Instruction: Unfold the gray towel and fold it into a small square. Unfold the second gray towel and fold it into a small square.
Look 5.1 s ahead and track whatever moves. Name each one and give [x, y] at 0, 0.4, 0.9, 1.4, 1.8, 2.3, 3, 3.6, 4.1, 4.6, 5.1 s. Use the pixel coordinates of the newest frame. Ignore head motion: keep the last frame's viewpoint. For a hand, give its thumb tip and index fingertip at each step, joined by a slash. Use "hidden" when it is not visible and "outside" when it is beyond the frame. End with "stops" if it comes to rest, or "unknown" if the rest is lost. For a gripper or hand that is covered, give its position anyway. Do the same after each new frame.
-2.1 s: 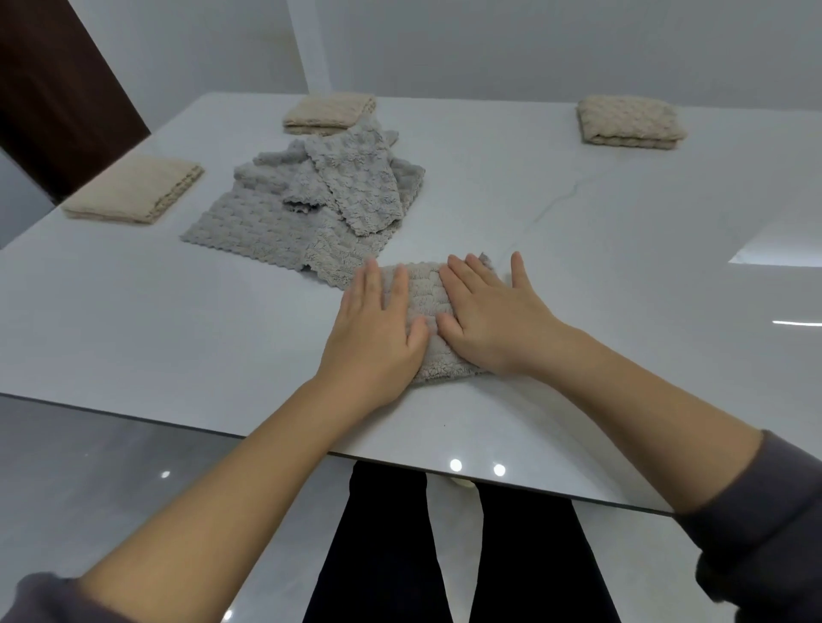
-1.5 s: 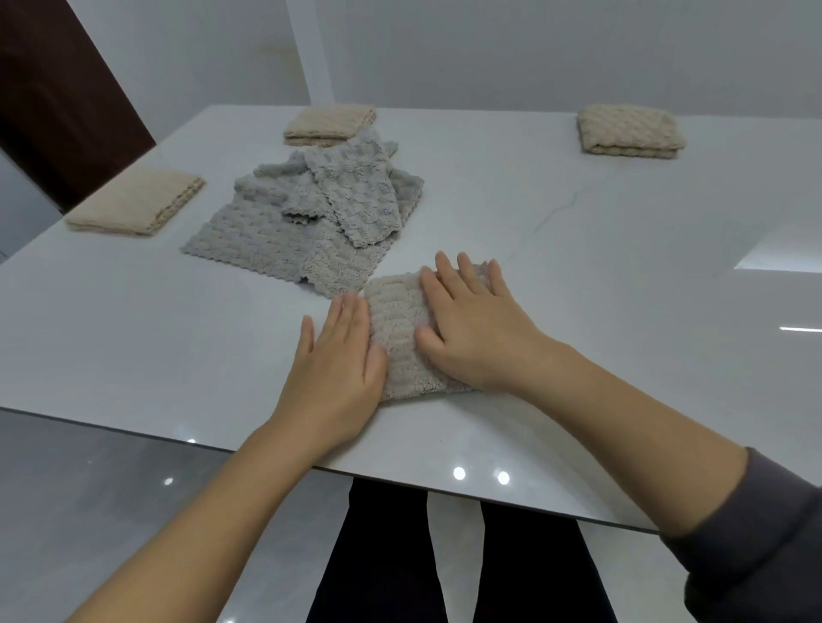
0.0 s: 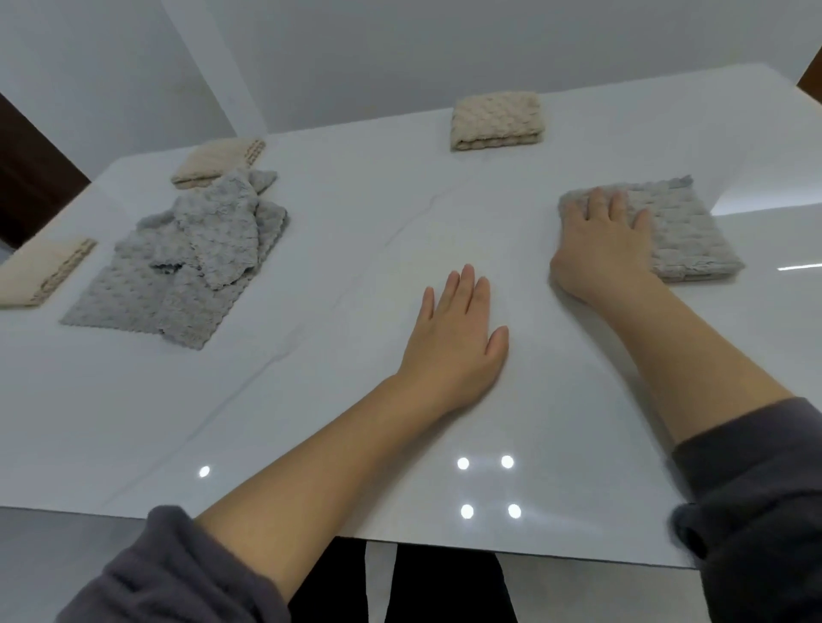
gray textured towel: [652, 231] [777, 207] [821, 197] [683, 204] stops
gray textured towel: [216, 227] [216, 227] [216, 227] [216, 227] [216, 227] [224, 226] [203, 207] [170, 183] [154, 203] [223, 223] [282, 142]
left hand: [496, 322]/[479, 273] [562, 311]/[545, 260] [565, 311]/[548, 258] [524, 308]/[508, 251] [312, 300]/[298, 253] [226, 280]/[241, 262] [118, 85]/[120, 91] outside/[11, 7] outside [42, 93]/outside [87, 93]/[114, 107]
right hand: [578, 243]/[584, 196] [679, 220]/[683, 175] [716, 210]/[718, 168] [601, 221]/[608, 181] [428, 267]/[428, 238] [260, 273]/[261, 247] [161, 170]/[186, 136] [71, 226]/[118, 105] [56, 243]/[54, 179] [279, 108]/[298, 132] [303, 67]/[307, 79]

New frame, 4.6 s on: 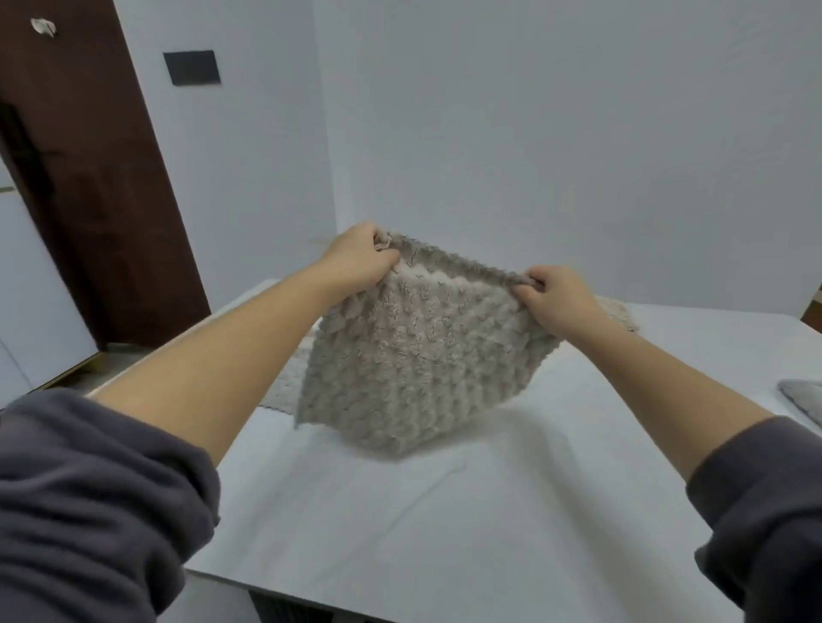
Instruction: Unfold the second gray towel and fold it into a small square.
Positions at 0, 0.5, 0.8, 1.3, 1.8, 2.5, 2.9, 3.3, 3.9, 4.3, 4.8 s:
gray textured towel: [424, 347] [483, 302] [474, 422] [476, 478] [480, 480] [496, 480] [500, 475] [501, 469] [500, 457] [499, 446] [496, 428]
left hand: [393, 252]/[378, 252] [398, 254]/[399, 263] [392, 407]/[391, 416] [419, 405]/[420, 425] [406, 386]/[387, 375] [447, 392]/[436, 368] [466, 435]/[452, 397] [467, 476]/[449, 425] [423, 523]/[437, 517] [403, 482]/[406, 485] [411, 380]/[402, 398]
right hand: [518, 286]/[534, 303] [555, 270]/[557, 276] [542, 436]/[559, 440] [524, 401]/[520, 410] [498, 415]/[511, 385] [518, 399]/[526, 377] [521, 432]/[529, 400] [520, 477]/[528, 431] [548, 556]/[532, 516] [612, 514]/[578, 476] [591, 403]/[600, 428]

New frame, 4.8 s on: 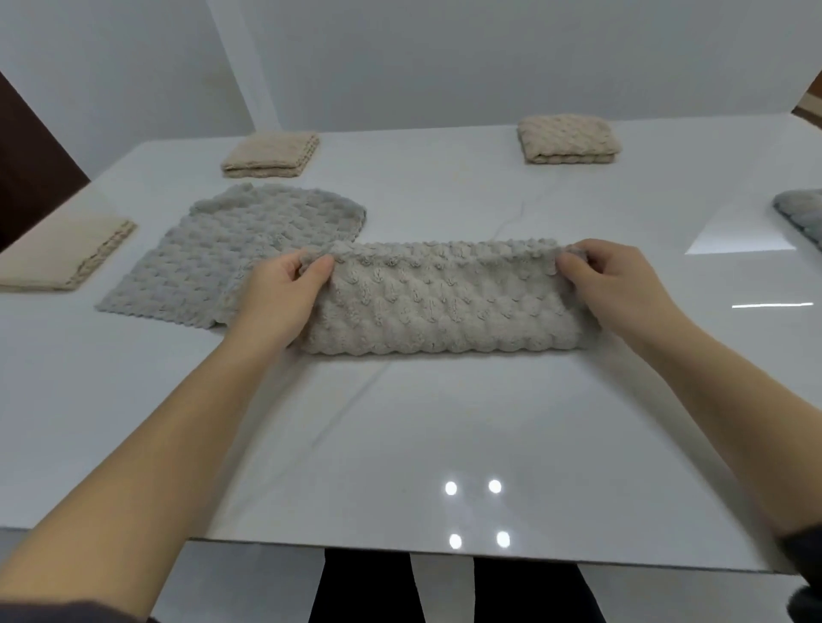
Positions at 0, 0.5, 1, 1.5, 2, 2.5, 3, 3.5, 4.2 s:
gray textured towel: [447, 298] [455, 290] [449, 287] [445, 259] [460, 294] [472, 298] [465, 294] [452, 292] [455, 292]
left hand: [327, 256]/[323, 280] [353, 239]/[342, 249] [357, 254]/[351, 239] [340, 208]/[327, 218] [361, 246]/[358, 264] [419, 231]/[410, 207] [407, 274]/[386, 240] [387, 276]/[377, 239] [384, 279]/[378, 239]
right hand: [561, 254]/[571, 283] [540, 239]/[545, 240] [532, 242]/[536, 216] [553, 194]/[566, 218] [546, 221]/[575, 243] [538, 234]/[566, 232] [540, 234]/[567, 228] [449, 254]/[452, 212] [442, 286]/[452, 241]

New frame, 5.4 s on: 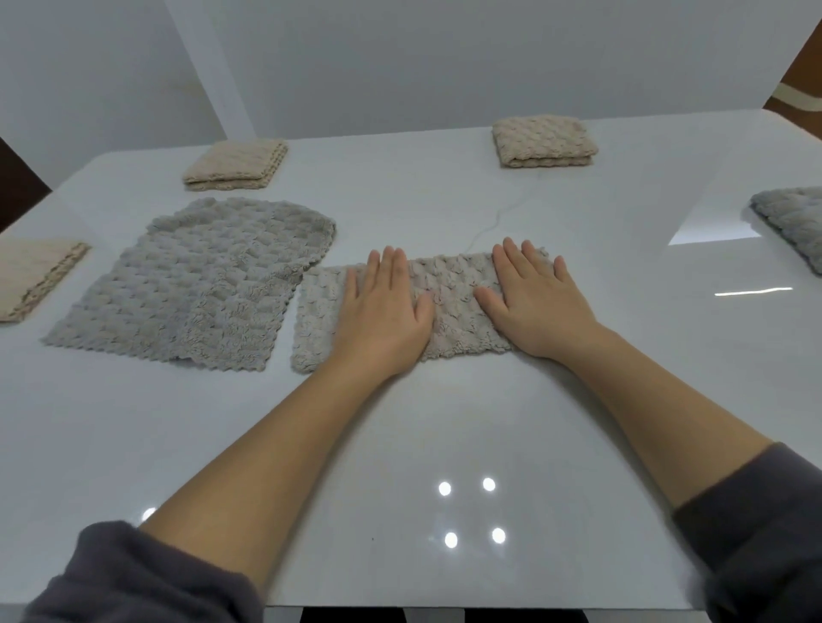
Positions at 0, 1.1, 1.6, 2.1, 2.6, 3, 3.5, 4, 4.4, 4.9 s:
gray textured towel: [437, 308] [421, 307] [421, 308] [430, 306] [360, 323] [374, 318] [425, 314] [334, 329] [360, 332] [357, 328]
left hand: [423, 289]/[396, 246] [348, 299]/[326, 263] [349, 298]/[319, 261] [334, 285]/[328, 302] [245, 306]/[252, 301] [293, 194]/[319, 240] [398, 286]/[379, 247] [215, 258]/[244, 283] [252, 295]/[248, 295] [249, 285]/[250, 272]
right hand: [480, 285]/[499, 243] [400, 298]/[412, 254] [480, 283]/[500, 247] [418, 299]/[431, 254] [339, 321]/[359, 273] [402, 245]/[385, 258] [452, 247]/[401, 271] [310, 193]/[296, 220] [322, 300]/[328, 260] [399, 297]/[423, 276]

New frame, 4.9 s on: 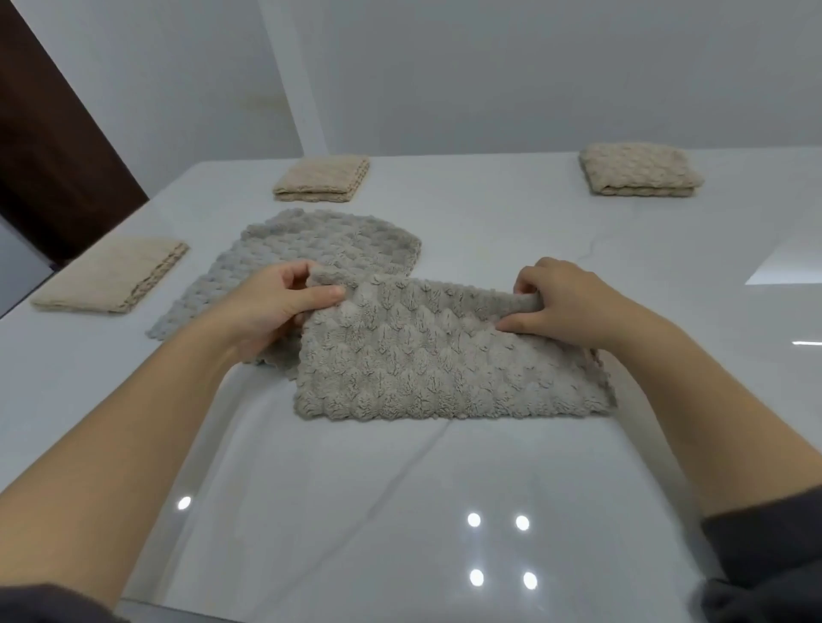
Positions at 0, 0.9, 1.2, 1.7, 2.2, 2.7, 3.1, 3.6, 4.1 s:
gray textured towel: [447, 351] [459, 351] [449, 353] [449, 349] [521, 341] [531, 343] [530, 343] [518, 354] [468, 353]
left hand: [350, 299]/[348, 285] [311, 280]/[309, 314] [329, 284]/[325, 309] [338, 317]/[316, 338] [500, 241]/[512, 271] [514, 310]/[488, 272] [531, 325]/[499, 282] [458, 299]/[463, 282] [395, 354]/[391, 332]
right hand: [491, 323]/[516, 302] [573, 273]/[588, 307] [490, 300]/[500, 255] [431, 348]/[445, 297] [577, 260]/[498, 290] [550, 264]/[513, 296] [566, 290]/[574, 312] [554, 309]/[560, 271] [475, 283]/[470, 251]

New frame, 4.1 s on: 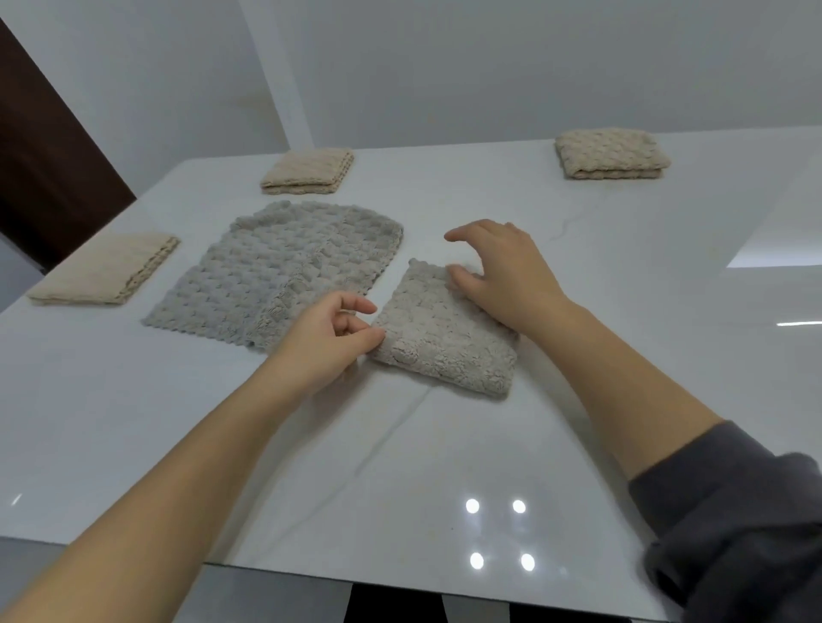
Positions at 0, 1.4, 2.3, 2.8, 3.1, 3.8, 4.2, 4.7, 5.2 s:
gray textured towel: [447, 328] [444, 331] [443, 330] [437, 330] [422, 339] stops
left hand: [379, 330]/[374, 310] [389, 326]/[381, 326] [425, 331]/[403, 337] [390, 335]/[362, 357] [371, 358]/[341, 387] [426, 322]/[395, 280] [424, 322]/[394, 280] [432, 325]/[398, 284] [432, 325]/[398, 282]
right hand: [452, 262]/[447, 233] [421, 295]/[420, 266] [422, 294]/[420, 267] [420, 296]/[416, 268] [394, 308]/[386, 280] [494, 291]/[486, 264] [469, 325]/[454, 299] [465, 367]/[433, 327] [491, 361]/[466, 337]

